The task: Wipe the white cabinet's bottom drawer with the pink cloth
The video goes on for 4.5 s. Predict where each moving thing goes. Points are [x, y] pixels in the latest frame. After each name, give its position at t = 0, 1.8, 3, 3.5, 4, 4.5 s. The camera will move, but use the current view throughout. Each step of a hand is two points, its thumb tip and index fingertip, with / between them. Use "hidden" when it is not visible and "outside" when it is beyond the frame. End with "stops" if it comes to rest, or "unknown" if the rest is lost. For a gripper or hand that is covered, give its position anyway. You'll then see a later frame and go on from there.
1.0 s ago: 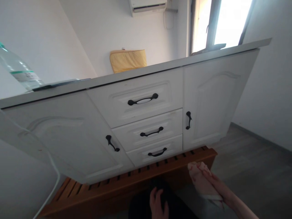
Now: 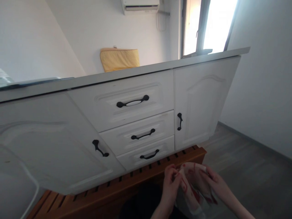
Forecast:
pink patterned cloth: [195, 184] [186, 169] [188, 167] [193, 163] [192, 160] [195, 161]
left hand: [180, 175]/[179, 178] [167, 162]/[163, 163] [167, 168]/[166, 168] [168, 170]/[170, 165] [165, 164]/[169, 162] [165, 161]/[169, 160]

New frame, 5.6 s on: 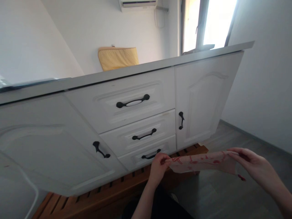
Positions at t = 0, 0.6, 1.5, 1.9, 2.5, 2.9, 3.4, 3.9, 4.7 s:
pink patterned cloth: [203, 162] [199, 166] [185, 163] [197, 168] [196, 170] [196, 178] [189, 174] [188, 176] [184, 179]
left hand: [170, 163]/[170, 161] [169, 158]/[169, 160] [180, 159]/[187, 160] [184, 172]/[184, 163] [185, 171]/[183, 170] [171, 158]/[172, 151] [184, 179]/[180, 165] [181, 182]/[178, 165] [179, 180]/[173, 169]
right hand: [230, 154]/[229, 153] [220, 151]/[221, 155] [184, 166]/[183, 157] [196, 158]/[192, 158] [202, 159]/[200, 159] [200, 155]/[195, 155] [199, 162]/[188, 172] [190, 173]/[191, 171] [181, 170]/[180, 169]

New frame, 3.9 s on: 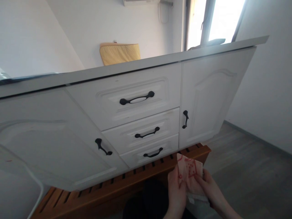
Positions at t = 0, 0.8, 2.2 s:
pink patterned cloth: [192, 175] [188, 178] [184, 180]
left hand: [184, 181]/[181, 164] [183, 180]/[176, 168] [184, 198]/[181, 176]
right hand: [194, 172]/[194, 170] [185, 169]/[184, 168] [183, 176]/[183, 173]

